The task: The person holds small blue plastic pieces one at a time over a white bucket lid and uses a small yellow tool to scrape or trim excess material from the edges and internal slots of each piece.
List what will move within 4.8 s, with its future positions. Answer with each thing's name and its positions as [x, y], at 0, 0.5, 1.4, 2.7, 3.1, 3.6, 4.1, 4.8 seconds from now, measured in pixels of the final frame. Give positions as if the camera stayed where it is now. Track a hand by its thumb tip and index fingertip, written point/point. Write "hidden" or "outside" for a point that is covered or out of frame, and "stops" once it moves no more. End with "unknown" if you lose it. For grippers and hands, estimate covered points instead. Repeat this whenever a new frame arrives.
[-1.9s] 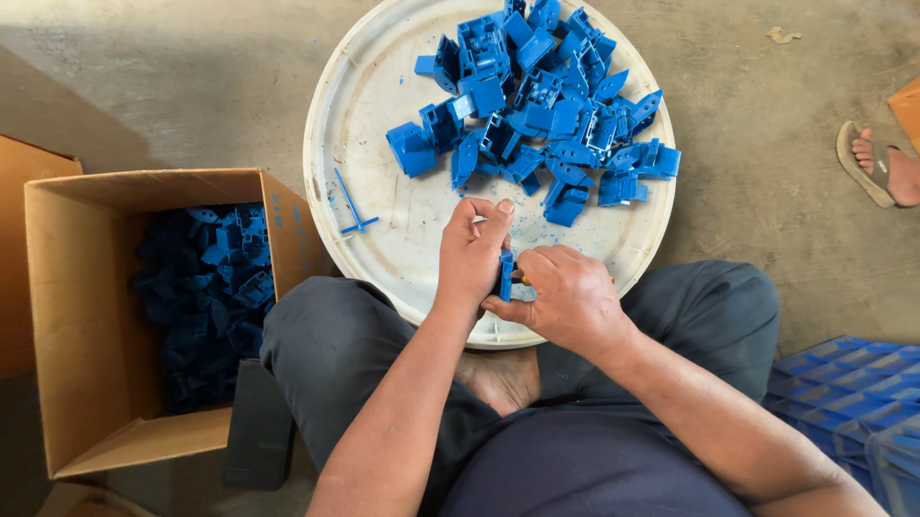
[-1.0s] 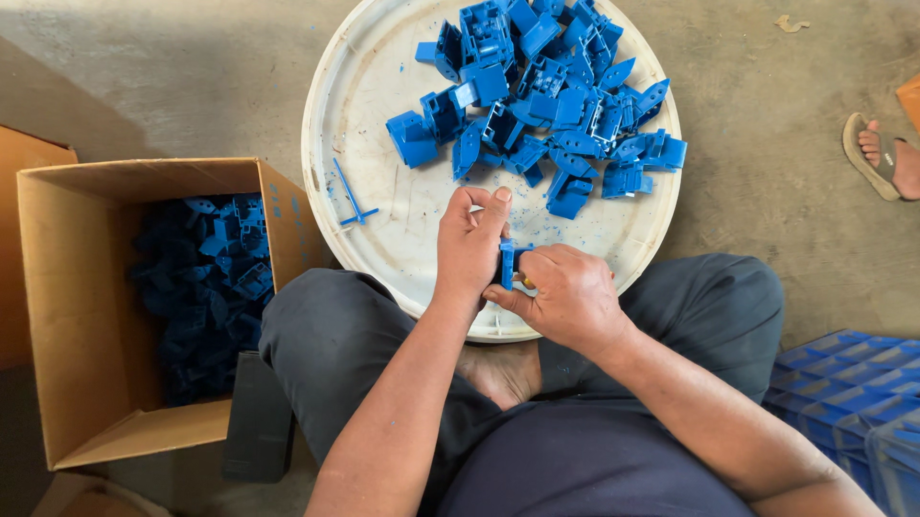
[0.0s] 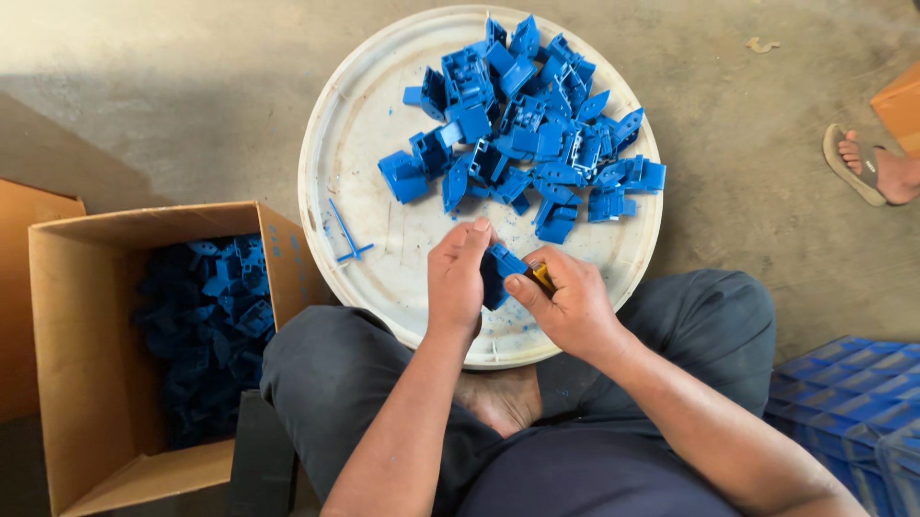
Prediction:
blue plastic piece: [499, 273] [503, 277] [502, 277] [492, 263] [493, 251] [494, 254] [488, 278] [487, 279]
left hand: [482, 225]/[493, 247] [490, 229]/[494, 257] [490, 229]/[494, 262] [472, 225]/[485, 240] [498, 248]/[487, 250] [504, 247]/[491, 253] [466, 221]/[481, 243] [482, 224]/[482, 246]
right hand: [508, 282]/[529, 277] [496, 304]/[532, 264] [487, 317]/[531, 270] [494, 297]/[523, 299] [490, 284]/[534, 282] [500, 277]/[531, 291] [526, 274]/[515, 286] [511, 291]/[508, 282]

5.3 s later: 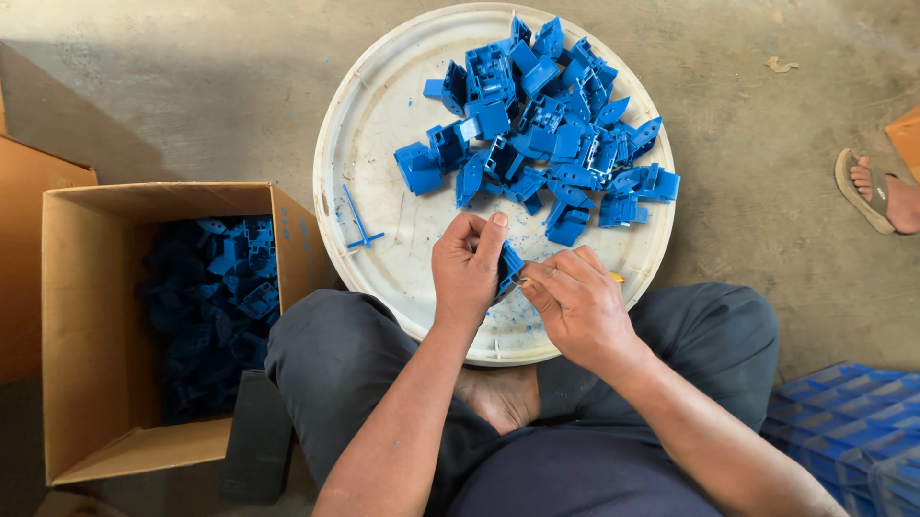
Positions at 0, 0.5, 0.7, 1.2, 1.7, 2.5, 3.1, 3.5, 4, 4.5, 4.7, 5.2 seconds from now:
yellow utility knife: [575, 276] [572, 252] [571, 243] [550, 270] [544, 278] [533, 291] [530, 300] [532, 292] [532, 291] [538, 290] [539, 283] [537, 291]
left hand: [501, 220]/[495, 246] [508, 223]/[492, 258] [498, 217]/[507, 231] [518, 227]/[512, 255] [525, 234]/[513, 261] [521, 231]/[507, 261] [512, 224]/[502, 256] [513, 223]/[501, 257] [511, 222]/[498, 257] [482, 211]/[481, 246] [482, 216]/[484, 246] [476, 211]/[478, 247]
right hand: [522, 285]/[524, 271] [560, 237]/[556, 251] [566, 247]/[556, 232] [507, 314]/[541, 265] [502, 318]/[539, 280] [497, 316]/[538, 296] [499, 310]/[534, 301] [496, 310]/[536, 296] [494, 310]/[536, 295] [499, 300]/[534, 298] [502, 286]/[535, 293] [505, 292]/[533, 300]

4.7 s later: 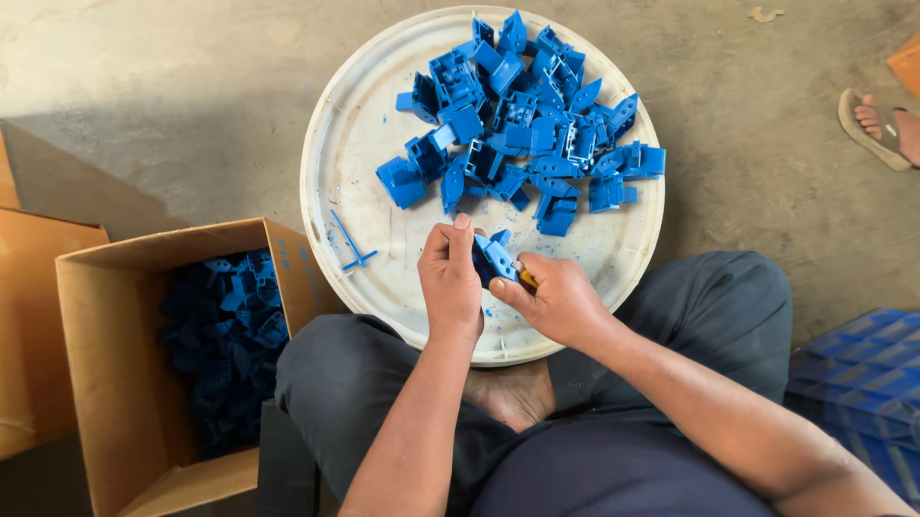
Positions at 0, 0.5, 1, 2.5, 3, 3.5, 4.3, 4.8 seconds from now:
blue plastic piece: [494, 260] [490, 261] [493, 269] [493, 270] [492, 270] [494, 278] [493, 285] [490, 292]
yellow utility knife: [529, 279] [528, 287] [522, 274] [526, 275] [548, 291] [542, 272] [549, 282] [536, 266]
left hand: [461, 220]/[469, 249] [455, 216]/[464, 251] [479, 221]/[482, 246] [485, 221]/[482, 247] [482, 222]/[482, 246] [492, 232]/[490, 248] [498, 242]/[479, 256] [494, 252]/[480, 263]
right hand: [491, 286]/[528, 289] [495, 292]/[526, 295] [485, 305]/[517, 274] [490, 311]/[518, 275] [521, 273]/[522, 281] [507, 294]/[515, 270] [519, 268]/[513, 260] [510, 278]/[505, 269]

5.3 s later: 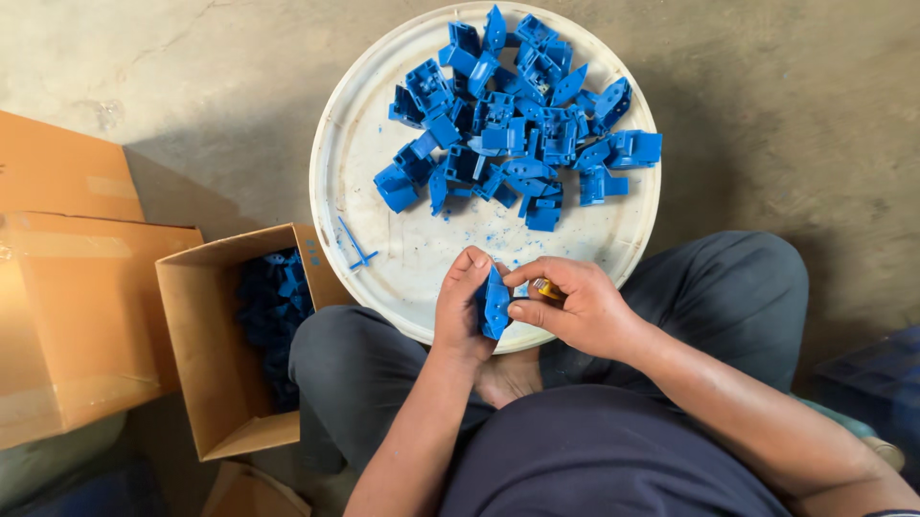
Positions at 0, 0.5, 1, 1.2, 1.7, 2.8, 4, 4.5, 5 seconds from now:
blue plastic piece: [493, 302] [506, 298] [510, 310] [510, 312] [511, 305] [507, 292] [506, 286] [506, 284] [508, 275]
yellow utility knife: [546, 289] [572, 282] [561, 305] [558, 302] [551, 299] [556, 287] [563, 302] [549, 330] [558, 305]
left hand: [482, 261]/[483, 267] [493, 256]/[498, 264] [512, 268]/[502, 284] [514, 269]/[504, 284] [519, 266]/[509, 279] [506, 254]/[500, 268] [498, 247]/[494, 260] [491, 246]/[491, 260] [489, 252]/[498, 252]
right hand: [514, 312]/[509, 283] [558, 292]/[555, 276] [535, 310]/[549, 295] [527, 313]/[542, 299] [526, 308]/[538, 296] [528, 290]/[541, 281] [536, 321]/[536, 291] [533, 354]/[513, 298] [540, 289]/[534, 258]

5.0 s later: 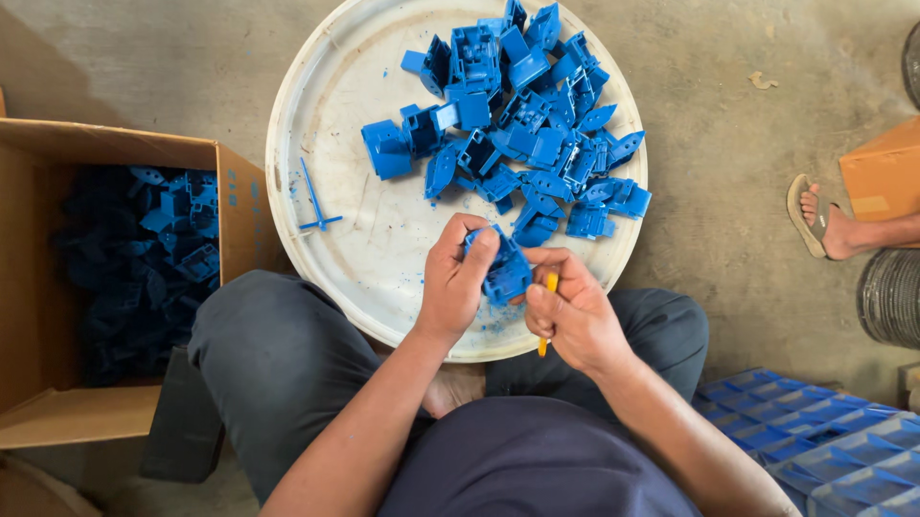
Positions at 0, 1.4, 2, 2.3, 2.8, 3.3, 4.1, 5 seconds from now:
blue plastic piece: [500, 267] [492, 280] [504, 279] [489, 266] [467, 268] [470, 273] [470, 274] [465, 264]
yellow utility knife: [546, 310] [535, 306] [528, 326] [545, 342] [500, 301] [487, 315] [494, 315] [497, 305]
left hand: [491, 237]/[493, 240] [478, 235]/[485, 255] [500, 256]/[501, 264] [472, 233]/[473, 246] [463, 239]/[454, 246] [464, 242]/[456, 250] [465, 245]/[457, 251] [461, 233]/[458, 225]
right hand: [535, 291]/[527, 256] [496, 317]/[519, 306] [510, 285]/[501, 286] [548, 332]/[517, 322] [513, 318]/[502, 294] [500, 330]/[483, 315] [506, 334]/[496, 314] [508, 328]/[501, 283]

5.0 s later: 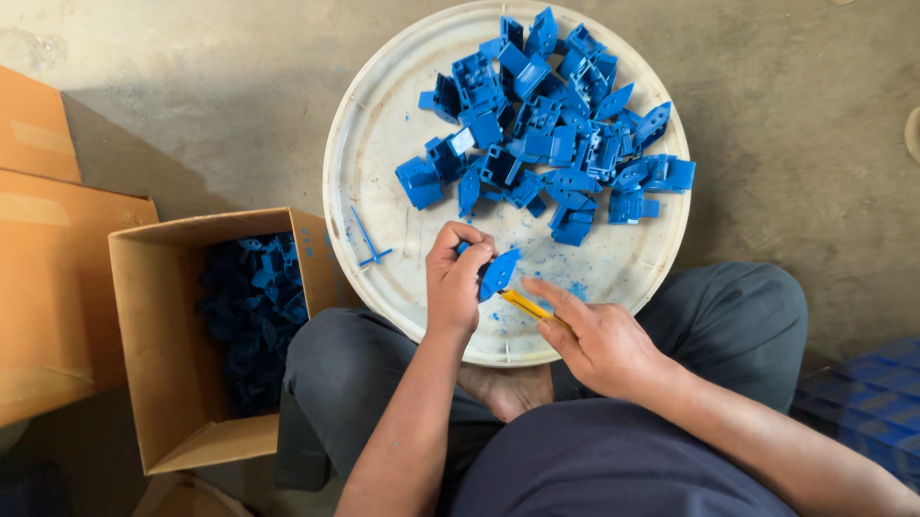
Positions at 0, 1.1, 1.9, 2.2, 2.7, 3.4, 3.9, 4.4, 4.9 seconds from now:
yellow utility knife: [530, 306] [532, 305] [527, 286] [524, 282] [514, 289] [514, 285] [524, 281] [545, 246] [583, 272]
left hand: [486, 246]/[481, 239] [489, 247]/[483, 259] [483, 242]/[480, 256] [481, 244]/[478, 258] [475, 241]/[474, 257] [477, 245]/[474, 261] [471, 242]/[468, 259] [496, 245]/[501, 254] [552, 309]/[524, 264]
right hand: [544, 327]/[532, 285] [545, 319]/[527, 289] [546, 316]/[524, 279] [545, 310]/[526, 273] [554, 317]/[515, 290] [555, 314]/[514, 290] [551, 311]/[530, 283] [532, 272]/[534, 275] [578, 287]/[568, 260]

